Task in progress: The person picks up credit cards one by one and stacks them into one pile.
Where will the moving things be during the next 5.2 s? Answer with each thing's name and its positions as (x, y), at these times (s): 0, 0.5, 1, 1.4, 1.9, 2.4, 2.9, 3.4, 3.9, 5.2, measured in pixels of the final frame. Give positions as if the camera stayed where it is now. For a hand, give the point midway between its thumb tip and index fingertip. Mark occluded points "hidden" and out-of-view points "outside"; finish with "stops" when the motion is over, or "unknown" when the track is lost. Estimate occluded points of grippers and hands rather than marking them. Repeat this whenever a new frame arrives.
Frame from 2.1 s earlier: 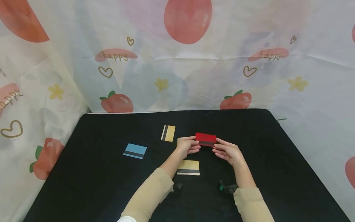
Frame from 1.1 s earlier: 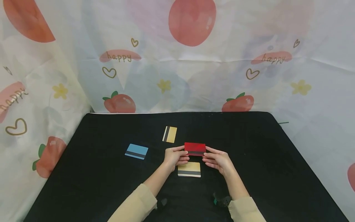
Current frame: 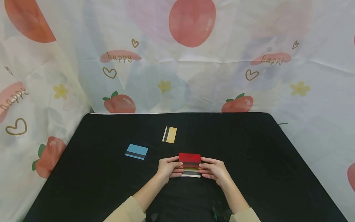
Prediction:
red credit card: (190, 160) (189, 166) stops
left hand: (187, 159) (186, 164) (186, 167) (187, 166) (187, 166) (187, 166) (187, 167) (187, 166) (186, 166) (169, 138)
right hand: (207, 161) (206, 166) (205, 168) (204, 169) (205, 167) (205, 167) (205, 167) (205, 167) (205, 166) (197, 139)

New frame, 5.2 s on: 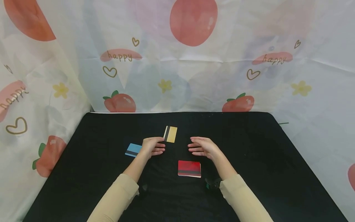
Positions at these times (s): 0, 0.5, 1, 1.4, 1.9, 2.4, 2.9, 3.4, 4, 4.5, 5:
gold credit card: (170, 134) (170, 134) (170, 134) (170, 135) (170, 135) (169, 135) (171, 132) (174, 131) (179, 141) (183, 146) (186, 146)
left hand: (170, 138) (164, 132) (165, 130) (167, 129) (169, 132) (174, 135) (176, 133) (180, 131) (177, 136) (180, 142) (184, 145)
right hand: (198, 139) (192, 135) (187, 132) (187, 131) (187, 130) (185, 131) (184, 132) (186, 134) (192, 140) (195, 142) (201, 144)

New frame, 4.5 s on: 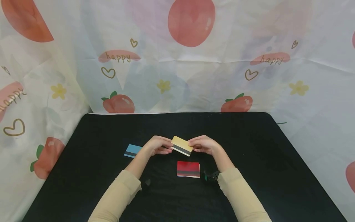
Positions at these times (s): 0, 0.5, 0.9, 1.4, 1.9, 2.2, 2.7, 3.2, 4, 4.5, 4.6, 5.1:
gold credit card: (182, 146) (185, 146) (187, 148) (188, 156) (188, 163) (189, 166) (189, 169) stops
left hand: (179, 143) (183, 145) (184, 148) (185, 155) (185, 160) (186, 163) (186, 166) stops
right hand: (194, 143) (200, 145) (203, 148) (204, 156) (204, 162) (205, 165) stops

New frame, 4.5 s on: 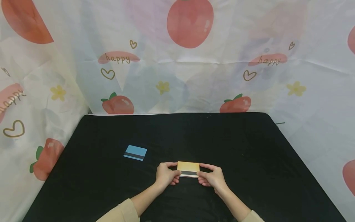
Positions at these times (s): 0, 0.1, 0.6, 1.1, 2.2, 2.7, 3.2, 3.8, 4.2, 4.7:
left hand: (186, 167) (186, 167) (186, 167) (185, 166) (142, 148) (125, 145) (122, 145) (126, 145) (130, 146) (131, 148)
right hand: (204, 168) (204, 168) (204, 168) (206, 167) (188, 153) (174, 150) (162, 150) (157, 151) stops

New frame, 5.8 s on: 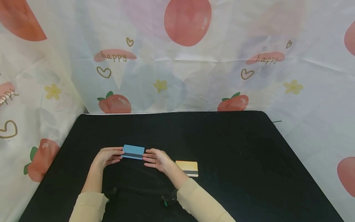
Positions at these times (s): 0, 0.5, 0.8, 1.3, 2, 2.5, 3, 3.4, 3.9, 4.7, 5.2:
blue credit card: (133, 152) (135, 150) (137, 149) (143, 146) (155, 146) (164, 149) (172, 153) (179, 156) (184, 161) (186, 167) (186, 168)
left hand: (131, 150) (131, 149) (133, 148) (139, 145) (151, 146) (160, 149) (168, 152) (175, 156) (181, 160) (183, 166) (183, 167)
right hand: (154, 150) (154, 148) (155, 147) (160, 145) (171, 146) (181, 149) (189, 152) (196, 156) (201, 162) (202, 167) (203, 167)

